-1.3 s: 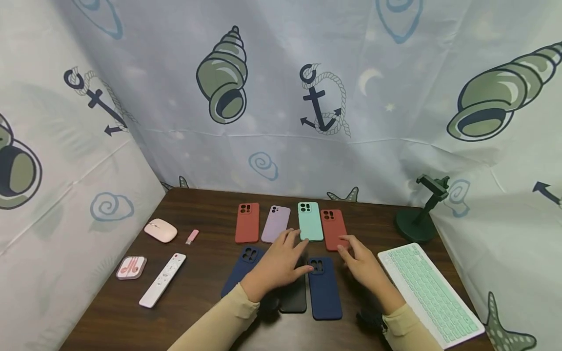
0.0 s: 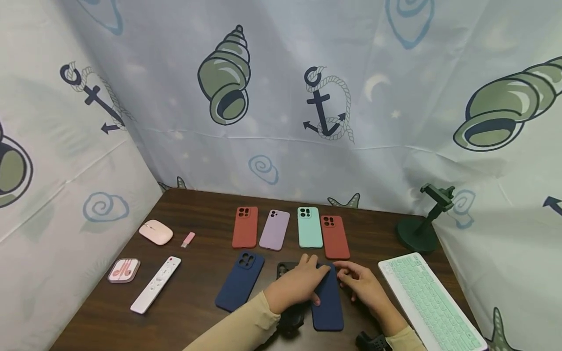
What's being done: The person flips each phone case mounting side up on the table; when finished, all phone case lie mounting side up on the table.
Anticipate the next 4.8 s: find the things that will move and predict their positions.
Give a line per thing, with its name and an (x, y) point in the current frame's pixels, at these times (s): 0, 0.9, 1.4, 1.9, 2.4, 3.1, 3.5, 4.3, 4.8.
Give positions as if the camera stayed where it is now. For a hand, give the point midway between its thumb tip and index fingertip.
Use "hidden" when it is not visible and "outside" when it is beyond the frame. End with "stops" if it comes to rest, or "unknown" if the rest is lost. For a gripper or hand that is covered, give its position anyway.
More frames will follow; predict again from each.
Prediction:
navy blue phone case: (328, 297) (332, 298) (334, 301) (341, 299) (335, 298) (335, 299) (337, 299) (337, 312) (337, 312)
left hand: (320, 285) (327, 281) (330, 282) (331, 279) (330, 279) (318, 277) (319, 278) (320, 275) (293, 259)
right hand: (328, 268) (333, 267) (330, 270) (331, 268) (327, 271) (330, 270) (334, 269) (337, 257) (300, 259)

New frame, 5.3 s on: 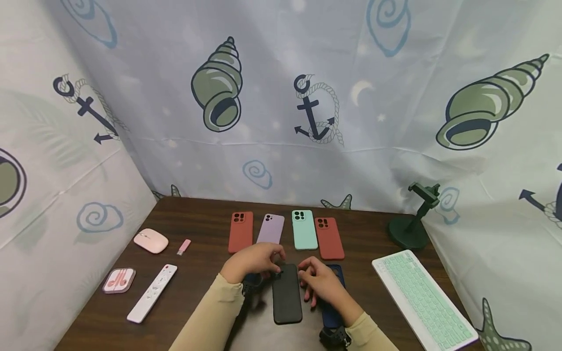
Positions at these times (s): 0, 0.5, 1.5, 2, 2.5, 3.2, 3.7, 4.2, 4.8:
black phone case: (286, 293) (287, 291) (292, 286) (293, 288) (294, 288) (293, 287) (292, 291) (294, 290) (295, 278)
left hand: (274, 266) (277, 272) (290, 262) (290, 258) (291, 258) (285, 257) (277, 261) (279, 268) (261, 263)

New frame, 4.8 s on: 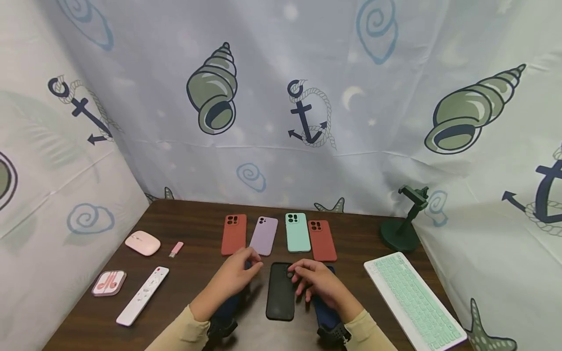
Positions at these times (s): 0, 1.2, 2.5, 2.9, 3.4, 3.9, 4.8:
navy blue phone case: (228, 305) (232, 290) (230, 288) (229, 286) (226, 282) (230, 286) (230, 290)
left hand: (254, 264) (226, 270) (231, 269) (232, 268) (227, 266) (227, 264) (219, 265)
right hand: (285, 269) (246, 271) (243, 269) (242, 270) (241, 275) stops

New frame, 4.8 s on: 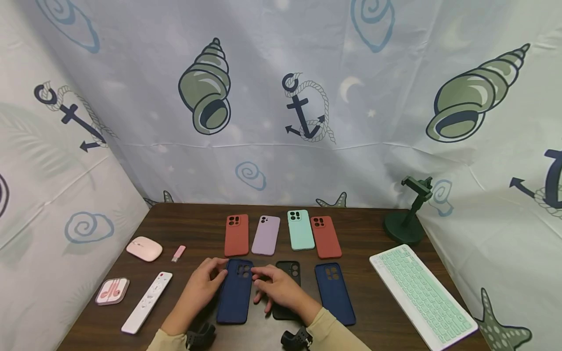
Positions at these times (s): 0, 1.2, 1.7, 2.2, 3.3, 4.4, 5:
red phone case: (237, 235) (237, 235) (237, 236) (238, 235) (236, 231) (233, 222) (232, 232)
left hand: (222, 267) (222, 222) (225, 229) (226, 230) (228, 227) (227, 224) (216, 226)
right hand: (245, 276) (239, 230) (242, 228) (242, 230) (242, 227) (242, 232) (241, 233)

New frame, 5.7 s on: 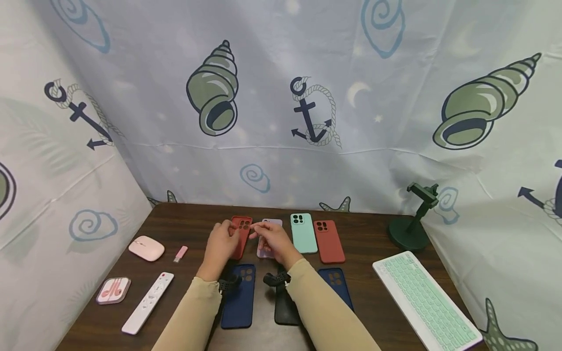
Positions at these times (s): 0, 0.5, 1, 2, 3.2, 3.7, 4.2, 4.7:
left hand: (231, 229) (253, 234) (259, 239) (264, 243) (264, 236) (255, 234) (253, 240) (257, 236)
right hand: (247, 227) (269, 228) (282, 235) (281, 236) (278, 242) (275, 243) (275, 243) (280, 237)

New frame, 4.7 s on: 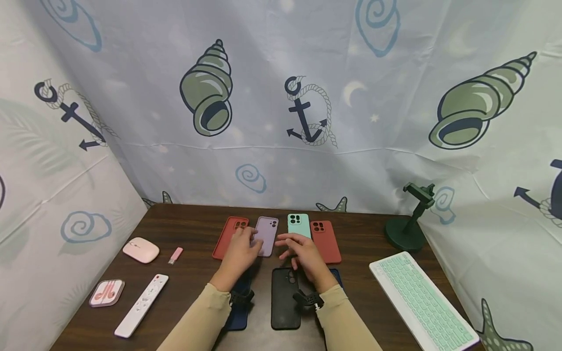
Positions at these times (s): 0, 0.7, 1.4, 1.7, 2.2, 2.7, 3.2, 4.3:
left hand: (253, 237) (287, 232) (292, 239) (291, 240) (291, 239) (292, 239) (291, 235) (281, 230)
right hand: (276, 238) (301, 230) (303, 233) (300, 235) (302, 234) (303, 231) (299, 231) (293, 240)

